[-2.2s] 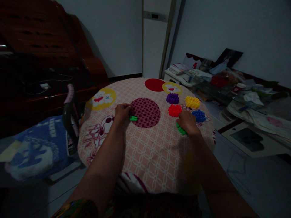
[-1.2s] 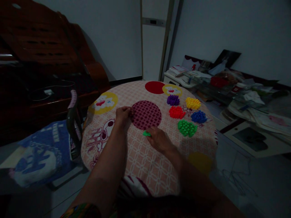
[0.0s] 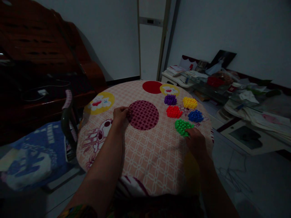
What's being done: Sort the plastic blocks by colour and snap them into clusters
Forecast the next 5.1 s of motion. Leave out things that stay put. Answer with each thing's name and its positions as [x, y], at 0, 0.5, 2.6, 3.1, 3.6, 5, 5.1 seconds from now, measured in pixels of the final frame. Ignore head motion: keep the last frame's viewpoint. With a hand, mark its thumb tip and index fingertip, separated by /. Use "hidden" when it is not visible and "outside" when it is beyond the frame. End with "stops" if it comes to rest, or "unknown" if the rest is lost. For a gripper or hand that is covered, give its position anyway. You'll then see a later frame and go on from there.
bunch of red blocks: [174, 112] [174, 112] [174, 112] [174, 112] [174, 112] [155, 117] [158, 116]
bunch of purple blocks: [170, 100] [170, 100] [170, 100] [170, 100] [170, 100] [144, 104] [143, 105]
bunch of yellow blocks: [190, 103] [190, 103] [190, 103] [190, 103] [190, 103] [141, 106] [144, 107]
right hand: [188, 136]/[183, 132] [188, 135]/[185, 131] [172, 157]/[169, 147] [168, 160]/[165, 149] [198, 133]/[200, 126] [137, 95]/[134, 93] [158, 94]/[156, 91]

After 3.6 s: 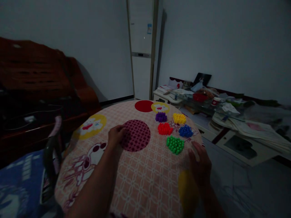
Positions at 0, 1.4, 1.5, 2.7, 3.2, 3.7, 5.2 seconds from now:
bunch of green blocks: [175, 145] [175, 145] [175, 145] [175, 145] [175, 145] [131, 163] [126, 148]
bunch of red blocks: [165, 129] [148, 136] [151, 135] [151, 135] [125, 142] [126, 144] [118, 140]
bunch of blue blocks: [186, 131] [186, 131] [186, 131] [186, 131] [141, 141] [139, 139] [134, 129]
bunch of purple blocks: [161, 117] [137, 124] [136, 124] [131, 125] [132, 126] [114, 131] [114, 131]
bunch of yellow blocks: [179, 119] [134, 126] [137, 126] [121, 137] [120, 137] [120, 137] [124, 125]
right hand: [190, 150]/[191, 142] [129, 116]/[127, 114] [149, 114]/[148, 111] [145, 111]/[145, 110] [137, 126]/[134, 124] [140, 149]/[146, 138] [160, 117]/[160, 116]

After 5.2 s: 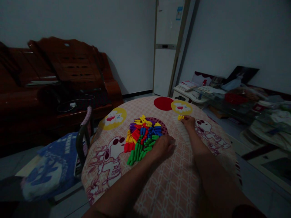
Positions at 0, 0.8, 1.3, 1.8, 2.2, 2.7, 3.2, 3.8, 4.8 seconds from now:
yellow plastic block: [157, 125] [157, 125] [157, 125] [181, 113] [188, 115] [185, 117] [180, 117] stops
yellow plastic block: hidden [148, 124] [151, 124] [152, 125] [152, 125] [152, 125] [152, 125] [153, 126] [165, 125]
left hand: [173, 145]/[174, 146] [145, 124]/[147, 120] [150, 127]/[152, 121] [149, 127]/[151, 122] stops
right hand: [180, 118]/[180, 117] [159, 124]/[155, 122] [160, 127]/[156, 123] [185, 114]/[183, 112] [189, 115]/[187, 113] [186, 118]/[185, 115] [183, 115]/[181, 115] [154, 128]/[150, 125] [166, 127]/[163, 125]

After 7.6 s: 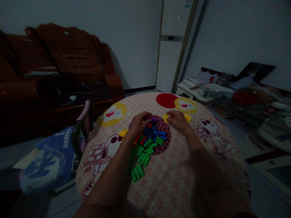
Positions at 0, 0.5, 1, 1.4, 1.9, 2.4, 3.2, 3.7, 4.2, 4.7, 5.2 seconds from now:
yellow plastic block: [166, 117] [194, 118] [192, 120] [191, 120] [191, 120] hidden hidden hidden hidden hidden hidden
yellow plastic block: hidden [147, 118] [146, 120] [147, 119] [149, 119] [174, 114] [183, 116] hidden hidden hidden hidden
yellow plastic block: hidden hidden hidden hidden hidden [148, 119] [148, 119] [154, 120] [160, 121] [190, 119] [187, 120]
left hand: [151, 120]/[152, 116] [145, 123]/[147, 119] [143, 124]/[143, 116] [146, 120]/[147, 117] [148, 116]/[146, 117] [147, 118]/[148, 117] [143, 121]/[145, 118] [151, 126]/[156, 123] [147, 124]/[149, 121] stops
right hand: [168, 120]/[165, 117] [195, 117]/[195, 116] [195, 113]/[195, 115] [167, 115]/[166, 117] [152, 126]/[149, 118] [176, 116]/[174, 116] [183, 116]/[182, 114] [157, 126]/[152, 121] [163, 122]/[161, 123] [193, 120]/[192, 120] [188, 121]/[188, 121]

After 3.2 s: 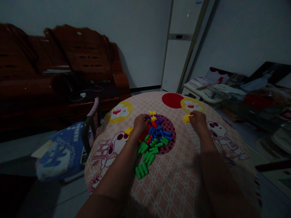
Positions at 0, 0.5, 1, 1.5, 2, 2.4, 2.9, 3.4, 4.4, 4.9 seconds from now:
yellow plastic block: [153, 119] [159, 119] [166, 120] [196, 120] [193, 121] hidden hidden hidden hidden hidden
yellow plastic block: [152, 113] [152, 113] [152, 113] [152, 113] [152, 113] [152, 113] [154, 113] [166, 119] [196, 123] [188, 121]
left hand: [148, 120]/[150, 117] [157, 125]/[161, 123] [152, 123]/[155, 120] [152, 123]/[155, 121] [152, 123]/[154, 120] [143, 118]/[143, 113] [152, 116]/[154, 112] [161, 121]/[164, 118] [134, 121]/[133, 121] [130, 129]/[128, 128]
right hand: [189, 117]/[188, 115] [162, 125]/[157, 120] [168, 121]/[167, 122] [199, 122]/[198, 121] [194, 122]/[194, 122] [176, 116]/[176, 116] [167, 123]/[163, 118] [169, 117]/[166, 114] [198, 122]/[197, 122] [192, 119]/[190, 120]

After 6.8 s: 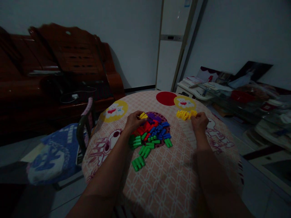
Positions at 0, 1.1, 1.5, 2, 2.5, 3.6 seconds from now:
yellow plastic block: [193, 113] [189, 117] [188, 117] [187, 115] hidden hidden
yellow plastic block: [144, 116] [145, 116] [146, 117] [146, 117] [152, 116] [191, 120]
left hand: [147, 119]/[145, 115] [148, 121]/[145, 114] [148, 120]/[145, 114] [149, 121]/[147, 114] [155, 121]/[153, 115] [150, 117]/[150, 112]
right hand: [193, 117]/[195, 116] [191, 119]/[189, 116] [189, 119]/[188, 115] [188, 118]/[188, 114] [179, 112]/[177, 110] [195, 118]/[193, 118]

